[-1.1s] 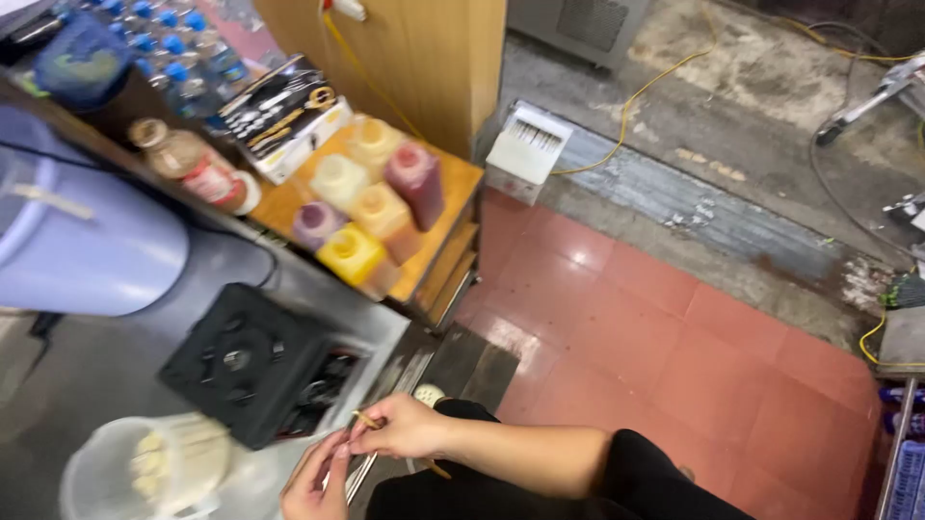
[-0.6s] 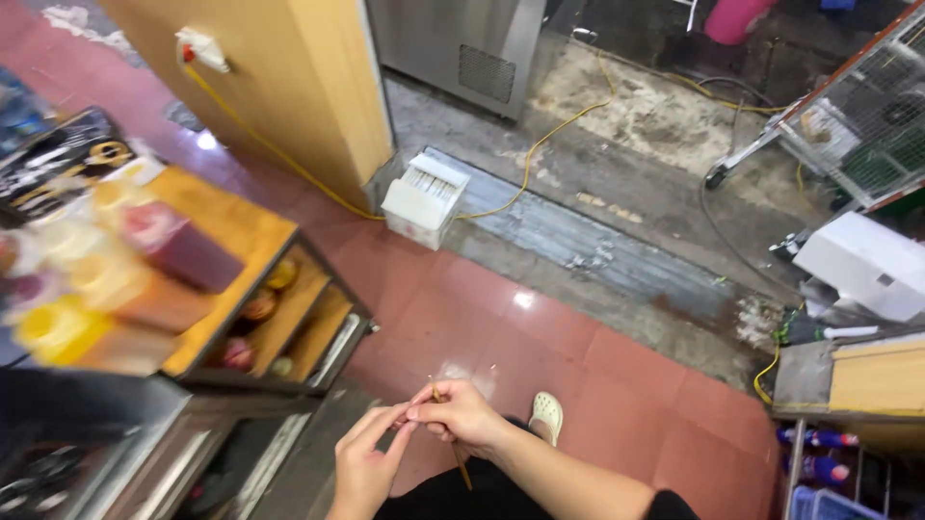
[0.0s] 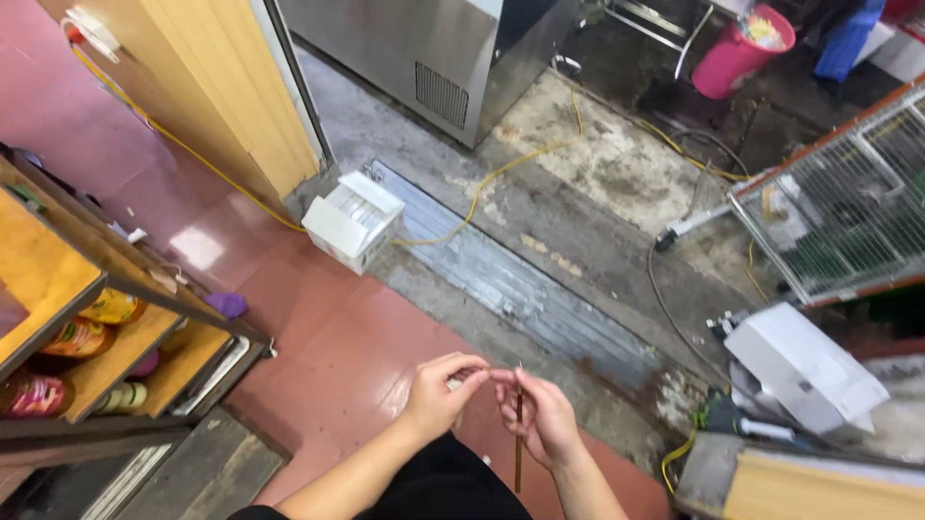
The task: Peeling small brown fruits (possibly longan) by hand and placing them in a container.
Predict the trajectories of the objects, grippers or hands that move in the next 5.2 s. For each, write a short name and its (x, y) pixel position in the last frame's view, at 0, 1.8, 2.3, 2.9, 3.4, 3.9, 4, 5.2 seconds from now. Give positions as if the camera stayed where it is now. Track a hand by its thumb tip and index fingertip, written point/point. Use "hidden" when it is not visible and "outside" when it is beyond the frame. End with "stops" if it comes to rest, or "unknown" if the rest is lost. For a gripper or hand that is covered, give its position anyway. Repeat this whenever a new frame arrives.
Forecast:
thin wooden pitting stick: (519, 430) outside outside outside outside outside outside outside
right hand: (524, 367)/(495, 373) outside outside outside outside outside outside outside

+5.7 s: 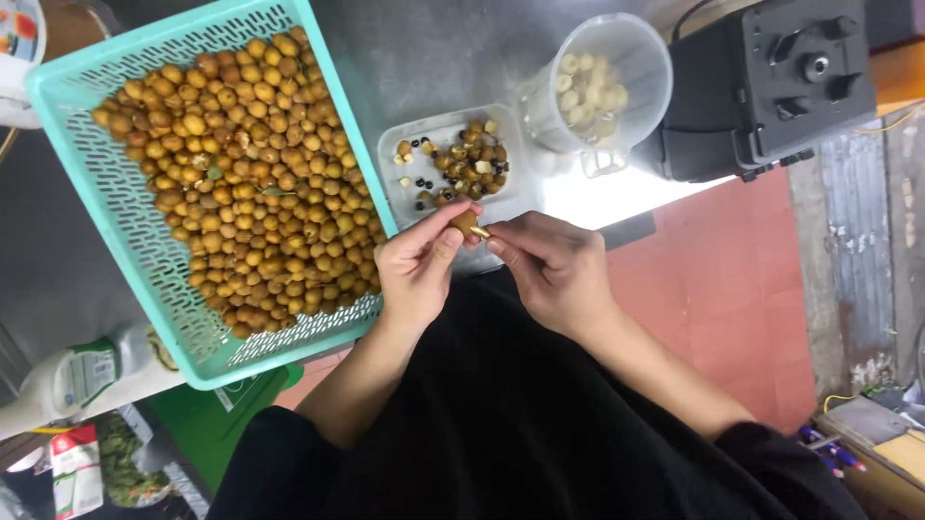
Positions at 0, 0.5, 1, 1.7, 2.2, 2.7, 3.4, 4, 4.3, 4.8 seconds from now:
thin wooden pitting stick: (484, 234) (483, 224) (633, 255) (587, 245) (639, 245) (604, 240) (548, 233) (489, 228) (543, 234) (483, 226)
longan fruit: (464, 222) (465, 209) (453, 184) (404, 170) hidden hidden (466, 219) stops
left hand: (456, 231)/(462, 201) (458, 214)/(462, 189) (449, 196)/(455, 164) (394, 171)/(410, 167) unknown
right hand: (493, 240)/(492, 227) (492, 232)/(487, 230) (526, 229)/(522, 211) (519, 241)/(518, 224) (512, 244)/(518, 232) (502, 241)/(492, 220) (486, 235)/(487, 217) (493, 237)/(492, 224) (484, 238)/(482, 215) (490, 232)/(487, 219)

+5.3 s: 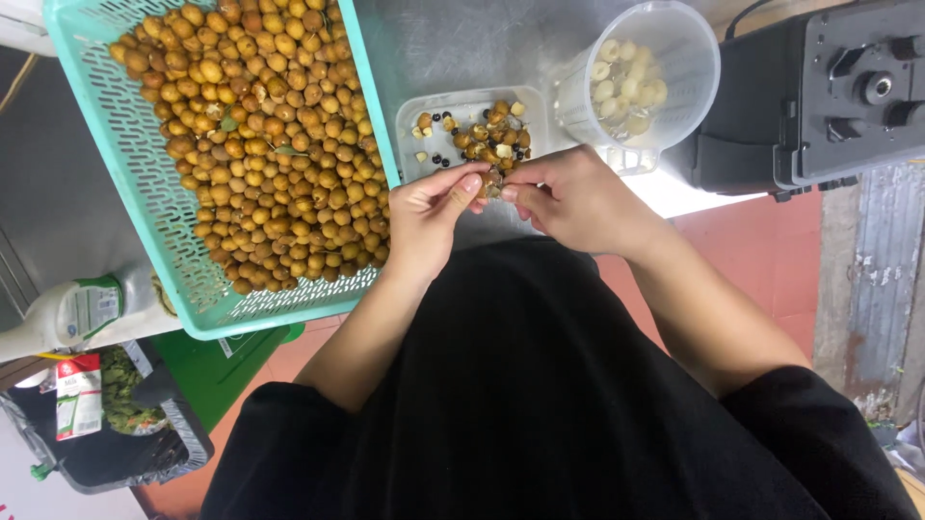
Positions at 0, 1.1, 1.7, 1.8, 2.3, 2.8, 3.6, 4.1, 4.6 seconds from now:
thin wooden pitting stick: (503, 189) (504, 183) (503, 177) (502, 183) (543, 238) (531, 173) stops
left hand: (477, 178)/(483, 162) (476, 172)/(488, 151) (476, 177)/(480, 153) (475, 176)/(478, 153) (474, 182)/(478, 163) (483, 194)/(480, 167) (479, 196)/(487, 177) (497, 200)/(497, 174) (493, 197)/(503, 177)
right hand: (506, 192)/(513, 206) (508, 183)/(509, 201) (511, 180)/(509, 192) (509, 183)/(507, 195) (506, 190)/(500, 208) (498, 190)/(500, 172) (512, 192)/(509, 181) (513, 189)/(517, 177) (515, 184)/(518, 177)

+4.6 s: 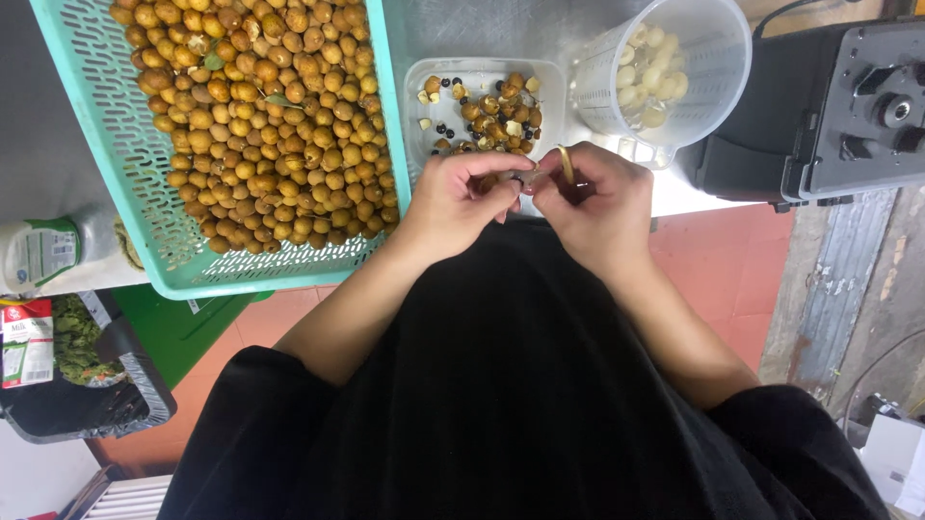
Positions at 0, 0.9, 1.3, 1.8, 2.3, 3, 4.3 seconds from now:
thin wooden pitting stick: (567, 168) (579, 170) (568, 177) (586, 179) (580, 200) (693, 143) (573, 173)
longan fruit: (526, 179) (537, 174) (530, 175) (540, 176) (544, 168) (655, 137) hidden
left hand: (514, 187)/(528, 167) (524, 184)/(530, 160) (523, 176)/(526, 139) (522, 179)/(529, 134) (525, 178)/(521, 137) (494, 159)/(498, 142) (379, 112)/(358, 88)
right hand: (542, 176)/(546, 170) (546, 178)/(548, 170) (535, 174)/(544, 164) (550, 174)/(549, 165) (549, 174)/(549, 163) (655, 134)/(651, 124) (576, 180)/(579, 169)

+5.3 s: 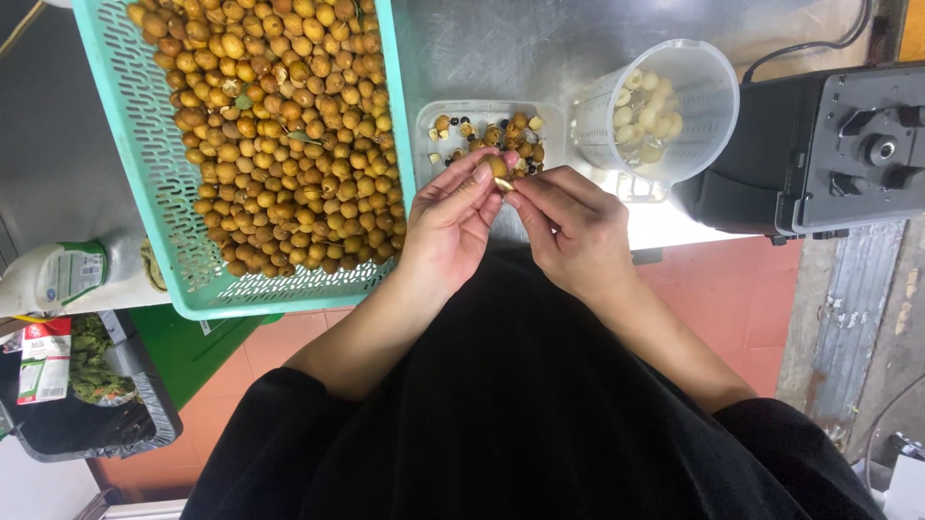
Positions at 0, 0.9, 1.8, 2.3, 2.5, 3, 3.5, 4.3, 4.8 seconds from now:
thin wooden pitting stick: (507, 186) (526, 191) (530, 206) (532, 192) (537, 209) (540, 198) (538, 187) (534, 184) (513, 197)
longan fruit: (494, 168) (508, 181) (510, 196) (510, 187) (521, 202) (523, 192) (506, 181) (502, 179) (499, 183)
left hand: (478, 175)/(490, 151) (502, 196)/(505, 159) (511, 214)/(515, 173) (513, 203)/(510, 167) (527, 209)/(527, 173) (511, 191)/(526, 170) (494, 186)/(499, 167) (495, 187)/(506, 159) (495, 190)/(499, 166)
right hand: (512, 196)/(516, 179) (526, 202)/(534, 188) (530, 219)/(537, 197) (540, 206)/(540, 190) (544, 213)/(540, 216) (547, 199)/(538, 209) (514, 201)/(521, 198) (517, 187)/(523, 177) (512, 196)/(511, 171)

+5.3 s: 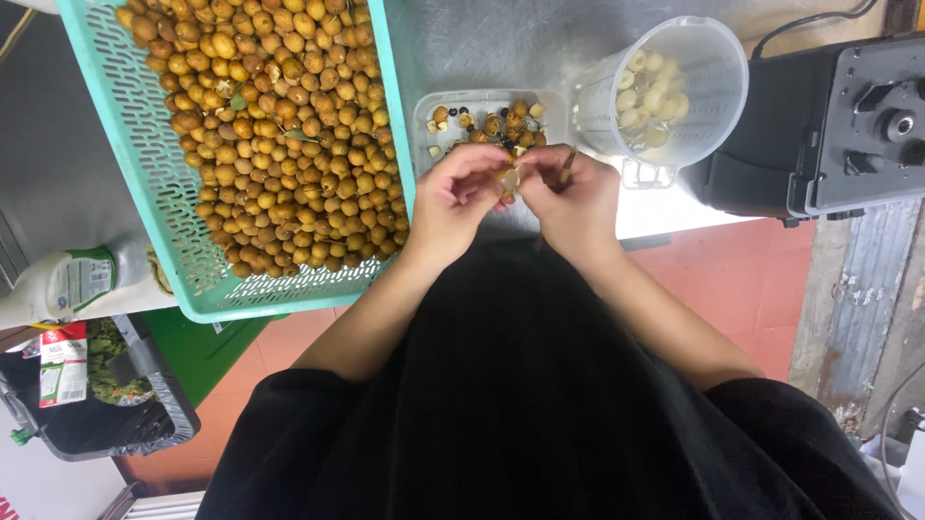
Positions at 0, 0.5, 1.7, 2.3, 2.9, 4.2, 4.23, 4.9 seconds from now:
thin wooden pitting stick: (567, 165) (560, 188) (573, 217) (584, 210) (618, 169) (501, 193) (501, 193) (535, 183)
longan fruit: (507, 178) (500, 172) (520, 201) (513, 185) (589, 164) hidden hidden hidden
left hand: (502, 186)/(504, 158) (495, 174)/(494, 154) (503, 203)/(516, 189) (487, 187)/(492, 171) (473, 179)/(479, 138) (477, 197)/(472, 162) (479, 198)/(473, 163) (484, 204)/(473, 172)
right hand: (524, 170)/(524, 164) (525, 176)/(516, 169) (532, 197)/(526, 188) (548, 181)/(543, 177) (579, 159)/(588, 141) (506, 202)/(509, 177) (506, 202)/(508, 178) (534, 188)/(533, 172)

